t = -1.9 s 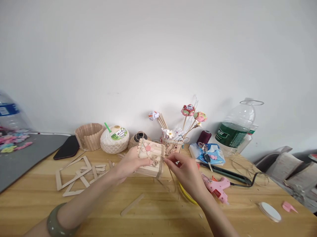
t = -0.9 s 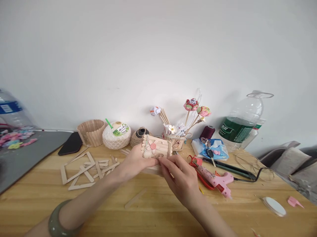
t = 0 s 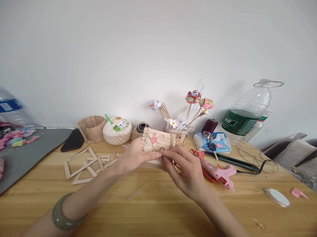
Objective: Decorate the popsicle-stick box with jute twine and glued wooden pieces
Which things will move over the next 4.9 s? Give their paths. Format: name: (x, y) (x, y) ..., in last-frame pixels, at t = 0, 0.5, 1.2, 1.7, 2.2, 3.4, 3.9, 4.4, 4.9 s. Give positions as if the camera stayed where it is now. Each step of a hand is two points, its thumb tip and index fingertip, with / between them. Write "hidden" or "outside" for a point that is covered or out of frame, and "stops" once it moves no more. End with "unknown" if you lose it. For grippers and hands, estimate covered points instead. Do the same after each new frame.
length of jute twine: (162, 151) (163, 148) (165, 146) (158, 149) (158, 148) (166, 157) (158, 159) (159, 158) (163, 160)
left hand: (164, 153)/(168, 140) (160, 148)/(160, 134) (158, 150)/(160, 137) (159, 148)/(163, 137) (160, 147)/(162, 137) (160, 150)/(163, 140) (161, 155)/(167, 142) (162, 155)/(166, 145) (164, 157)/(167, 145)
right hand: (166, 159)/(159, 154) (176, 148)/(173, 142) (179, 142)/(178, 146) (161, 159)/(157, 155) (164, 158)/(158, 158) (166, 153)/(164, 148) (167, 154)/(158, 154) (169, 156)/(160, 158) (166, 157)/(162, 158)

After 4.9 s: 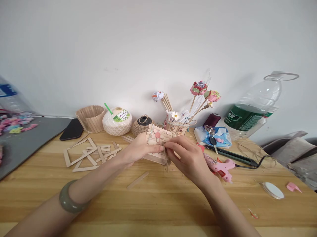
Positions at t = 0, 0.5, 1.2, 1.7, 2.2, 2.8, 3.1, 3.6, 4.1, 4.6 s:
decorated popsicle-stick box: (159, 142) (158, 142) (158, 143) (159, 140) (156, 142) (145, 145) (146, 142) (144, 137) (148, 143) (150, 144)
length of jute twine: (165, 151) (164, 149) (162, 148) (164, 144) (157, 153) (146, 162) (143, 161) (143, 159) (141, 166) (142, 166)
left hand: (166, 148)/(169, 136) (165, 148)/(171, 133) (166, 145)/(171, 134) (165, 146)/(170, 133) (158, 149)/(165, 137) (150, 142)/(151, 144) (147, 150)/(154, 140) (143, 142)/(149, 133) (141, 153)/(146, 152) (142, 152)/(145, 152)
right hand: (168, 148)/(164, 150) (172, 145)/(168, 144) (171, 147)/(164, 146) (181, 135)/(179, 130) (162, 149)/(159, 144) (152, 160)/(148, 152) (153, 158)/(148, 149) (159, 149)/(157, 139) (162, 145)/(160, 137) (163, 145)/(161, 137)

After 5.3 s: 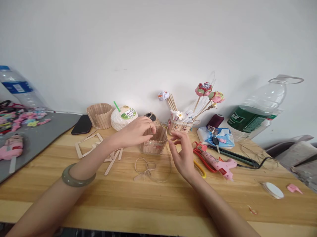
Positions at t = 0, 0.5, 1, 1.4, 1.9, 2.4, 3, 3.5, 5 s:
length of jute twine: (158, 168) (148, 167) (162, 171) (166, 173) (168, 172) (168, 173) (168, 171) (165, 170) (160, 168)
left hand: (152, 135)/(154, 136) (149, 156)/(150, 158) (158, 151)/(157, 160) (165, 145)/(168, 148) (165, 141)/(166, 143) (166, 139)/(167, 147) (165, 146)/(163, 150) (147, 131)/(146, 135) unknown
right hand: (171, 141)/(170, 134) (154, 172)/(154, 174) (164, 148)/(165, 153) (164, 151)/(163, 153) (171, 144)/(170, 146) (174, 141)/(172, 143) (172, 144)/(168, 145) (171, 144)/(169, 148) (165, 146)/(163, 149)

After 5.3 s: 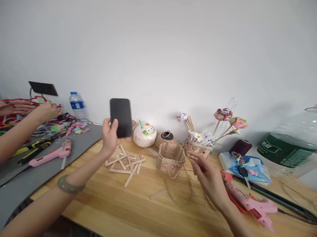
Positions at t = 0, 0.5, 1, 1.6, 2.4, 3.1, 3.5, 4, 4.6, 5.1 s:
black smartphone: (121, 118) (183, 149) (179, 152) (178, 154) (183, 162) (303, 207) outside (277, 176) (199, 182) (140, 116)
left hand: (115, 121)/(116, 119) (173, 149)/(174, 145) (167, 148)/(169, 147) (167, 149)/(169, 149) (172, 156)/(172, 155) (188, 185)/(190, 198) (195, 192)/(192, 206) (196, 199)/(192, 214) (190, 174)/(191, 168) (138, 123)/(136, 118)
right hand: (192, 162)/(188, 154) (187, 172)/(190, 152) unknown

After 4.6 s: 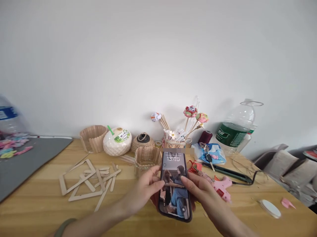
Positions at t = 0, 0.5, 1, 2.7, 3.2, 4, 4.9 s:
decorated popsicle-stick box: (148, 161) (148, 161) (148, 161) (151, 160) (154, 160) (152, 159) (151, 160)
black smartphone: (175, 185) (102, 124) (90, 124) (94, 129) stops
length of jute twine: (162, 196) (162, 196) (162, 196) (155, 195) (163, 178) (154, 176) (159, 173)
left hand: (167, 177)/(167, 169) (101, 132)/(100, 125) (94, 129)/(90, 130) (145, 168)/(145, 170) (153, 157)/(157, 151) (150, 152)/(156, 147) (147, 152)/(153, 148)
right hand: (179, 176)/(176, 187) (189, 165)/(181, 163) (194, 177)/(193, 184) (160, 176)/(160, 181) (150, 189)/(146, 183) (160, 175)/(154, 172) (165, 162)/(164, 162)

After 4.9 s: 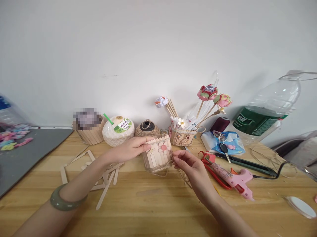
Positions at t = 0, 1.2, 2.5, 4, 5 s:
decorated popsicle-stick box: (158, 154) (162, 177) (162, 176) (164, 141) (163, 141)
length of jute twine: (167, 169) (182, 199) (182, 199) (172, 182) (168, 184)
left hand: (152, 145)/(159, 139) (153, 167)/(154, 168) (153, 164)/(150, 165) (155, 144)/(160, 133) (149, 138)/(161, 137)
right hand: (174, 156)/(173, 156) (169, 166)/(170, 158) (170, 165)/(172, 160) (181, 153)/(175, 156) (173, 164)/(176, 146)

